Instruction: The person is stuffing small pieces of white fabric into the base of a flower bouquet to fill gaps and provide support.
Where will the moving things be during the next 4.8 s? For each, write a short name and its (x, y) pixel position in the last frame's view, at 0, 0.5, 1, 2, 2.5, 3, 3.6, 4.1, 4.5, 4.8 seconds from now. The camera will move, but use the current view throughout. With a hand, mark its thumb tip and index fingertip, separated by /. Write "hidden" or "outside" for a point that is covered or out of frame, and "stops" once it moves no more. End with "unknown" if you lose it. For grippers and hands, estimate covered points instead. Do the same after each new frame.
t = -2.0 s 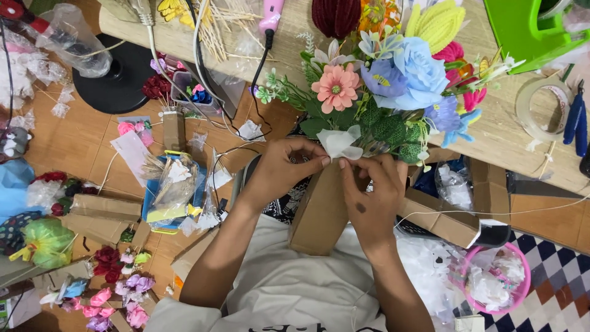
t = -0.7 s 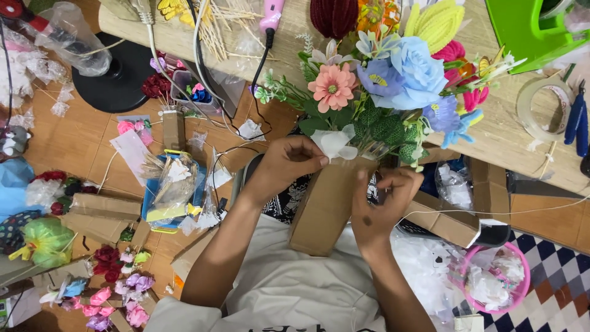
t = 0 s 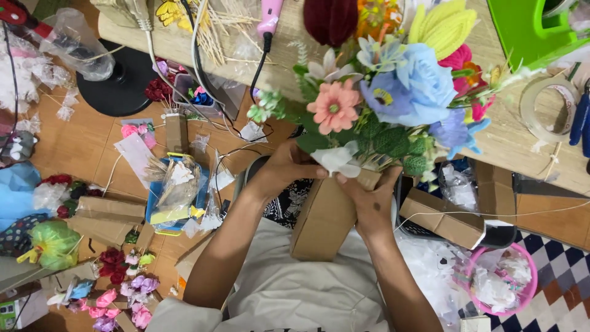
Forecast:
flower bouquet in cardboard base: (367, 124) (358, 125) (355, 115) (253, 136) (303, 124) (387, 127) (369, 127) (384, 125) stops
small white fabric piece: (336, 160) (309, 173) (318, 149) (235, 197) (271, 177) (344, 155) (330, 156) (342, 156) stops
green tape dispenser: (533, 28) (533, 28) (533, 28) (533, 28) (550, 10) (533, 19) stops
left hand: (331, 173)/(334, 145) (316, 193)/(318, 151) (329, 166)/(332, 158) (267, 199)/(261, 177) (285, 193)/(274, 178) (349, 179)/(330, 180) (339, 180)/(334, 165) (337, 190)/(332, 176) (327, 216)/(331, 188) (400, 236)/(412, 215)
right hand: (330, 171)/(370, 155) (325, 184)/(358, 164) (327, 160)/(375, 147) (416, 153)/(416, 140) (530, 56)/outside outside (578, 64)/(579, 69) outside outside outside

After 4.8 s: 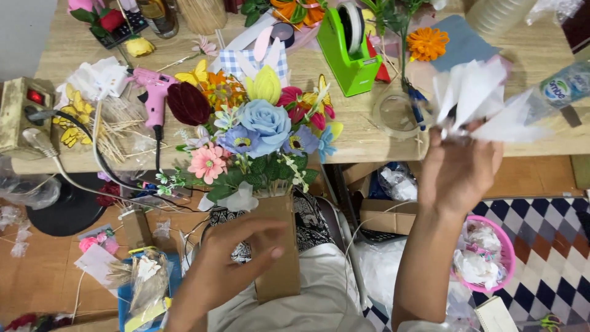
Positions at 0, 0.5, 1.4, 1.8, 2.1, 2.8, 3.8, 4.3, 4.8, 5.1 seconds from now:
folded white fabric piece: (505, 122) (433, 214) (300, 275) (350, 228) (337, 217) (328, 205) (296, 208) (266, 276) (236, 304) (234, 277)
bunch of white fabric pieces: (468, 90) (395, 181) (273, 233) (220, 242) (103, 107) (167, 75) (94, 85) stops
left hand: (281, 250)/(285, 229) (368, 220)/(368, 207) (258, 265)/(261, 273) (207, 283)/(202, 279) (85, 141)/(104, 166) (151, 79)/(141, 100) (73, 109)/(80, 110) (292, 297)/(286, 271) (273, 303)/(269, 290) (267, 288)/(261, 276)
right hand: (482, 137)/(479, 122) (414, 222)/(433, 178) (275, 274)/(276, 266) (343, 234)/(342, 226) (328, 224)/(323, 226) (318, 223)/(338, 209) (292, 227)/(326, 222) (296, 287)/(329, 307) (275, 305)/(297, 314) (293, 273)/(283, 290)

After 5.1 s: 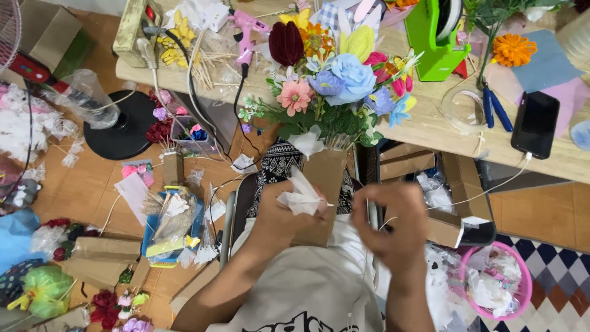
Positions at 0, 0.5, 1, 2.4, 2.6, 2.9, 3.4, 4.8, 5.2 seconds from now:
folded white fabric piece: (301, 196) (292, 200) (294, 199) (298, 192) (301, 192) (303, 191) (283, 180) (307, 188) (326, 180)
left hand: (324, 215)/(321, 204) (317, 222)/(311, 205) (315, 220)/(314, 208) (330, 190)/(323, 192) (331, 192)/(325, 194) (335, 197)/(330, 195) (314, 178)/(309, 175) (331, 196)/(323, 178) (344, 213)/(320, 137)
right hand: (357, 202)/(346, 213) (472, 35)/(479, 49) (466, 53)/(462, 62) (333, 188)/(332, 191) (336, 187)/(334, 188) (334, 186)/(332, 173) (360, 195)/(335, 192) (335, 193)/(343, 189) (352, 193)/(393, 183)

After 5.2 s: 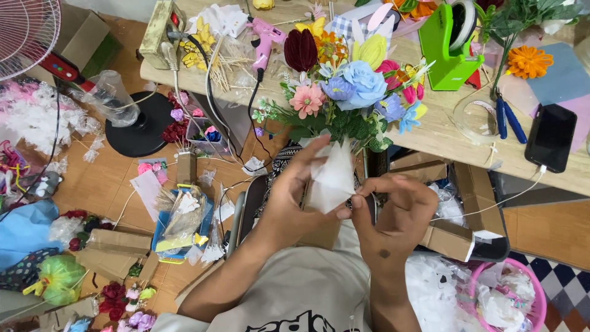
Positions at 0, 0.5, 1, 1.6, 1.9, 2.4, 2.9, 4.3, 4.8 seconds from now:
folded white fabric piece: (332, 179) (328, 182) (319, 204) (327, 184) (323, 179) (313, 210) (313, 213) (326, 212) (325, 190)
left hand: (348, 212)/(328, 138) (347, 207)/(342, 196) (347, 202)/(347, 197) (338, 198)/(335, 163) (311, 205)/(339, 177) (334, 205)/(332, 199) (339, 210)/(332, 199) (354, 213)/(346, 201) (351, 210)/(342, 203)
right hand: (357, 193)/(397, 184) (352, 199)/(389, 205) (350, 197)/(359, 199) (358, 196)/(373, 187) (352, 198)/(358, 200) (344, 207)/(362, 206) (358, 207)/(384, 203) (361, 201)/(360, 200) (352, 213)/(356, 206)

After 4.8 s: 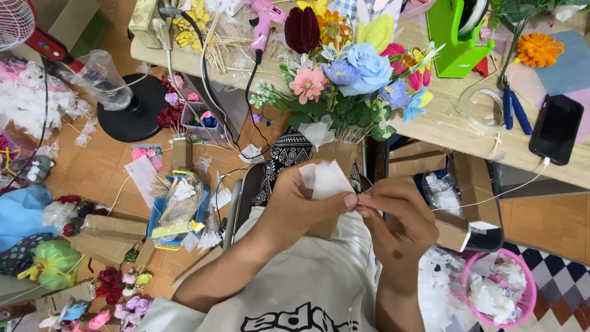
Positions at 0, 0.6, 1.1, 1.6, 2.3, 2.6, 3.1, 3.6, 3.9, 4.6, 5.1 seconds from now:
folded white fabric piece: (327, 181) (348, 183) (330, 195) (331, 198) (342, 228) (348, 212) (336, 195) (319, 189) (321, 192) (393, 179) (376, 170)
left hand: (354, 202)/(345, 194) (323, 210)/(327, 150) (359, 198)/(357, 195) (358, 201)/(353, 203) (356, 208)/(365, 197) (323, 182)/(333, 164) (337, 190)/(356, 193) (340, 202)/(339, 198) (340, 201)/(337, 203) (312, 172)/(332, 182) (340, 203)/(347, 200)
right hand: (355, 204)/(360, 198) (379, 196)/(372, 200) (365, 193)/(362, 193) (353, 203)/(354, 194) (361, 233)/(368, 226) (369, 230)/(377, 225) (356, 207)/(360, 202) (349, 201)/(360, 179) (350, 200)/(352, 197) (404, 199)/(377, 208) (385, 182)/(376, 196)

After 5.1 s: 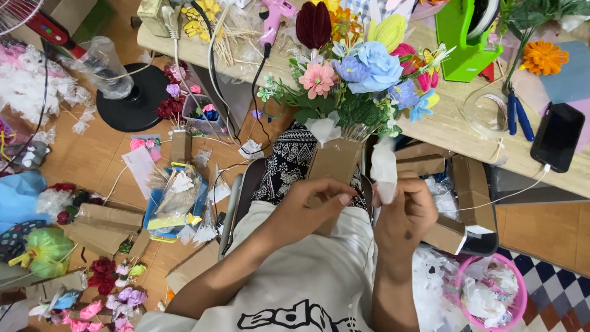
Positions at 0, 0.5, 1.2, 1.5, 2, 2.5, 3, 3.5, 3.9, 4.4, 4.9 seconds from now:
folded white fabric piece: (384, 169) (378, 156) (356, 164) (341, 158) (338, 162) (360, 167) (343, 165) (352, 130) (343, 132) (343, 139) (338, 136)
left hand: (347, 199)/(354, 197) (342, 187)/(347, 183) (359, 182)/(355, 172) (347, 171)/(346, 185) (343, 167)/(341, 180) (359, 184)/(356, 181) (328, 169)/(335, 166) (329, 153)/(309, 138) (339, 142)/(336, 135) (335, 147)/(333, 140) (333, 145)/(332, 144)
right hand: (393, 181)/(383, 194) (390, 176)/(372, 180) (362, 177)/(349, 194) (350, 179)/(334, 182) (340, 187)/(337, 188) (344, 183)/(343, 175) (340, 183)/(352, 156) (348, 133)/(352, 133) (344, 134)/(351, 138) (356, 144)/(378, 123) (354, 143)/(355, 133)

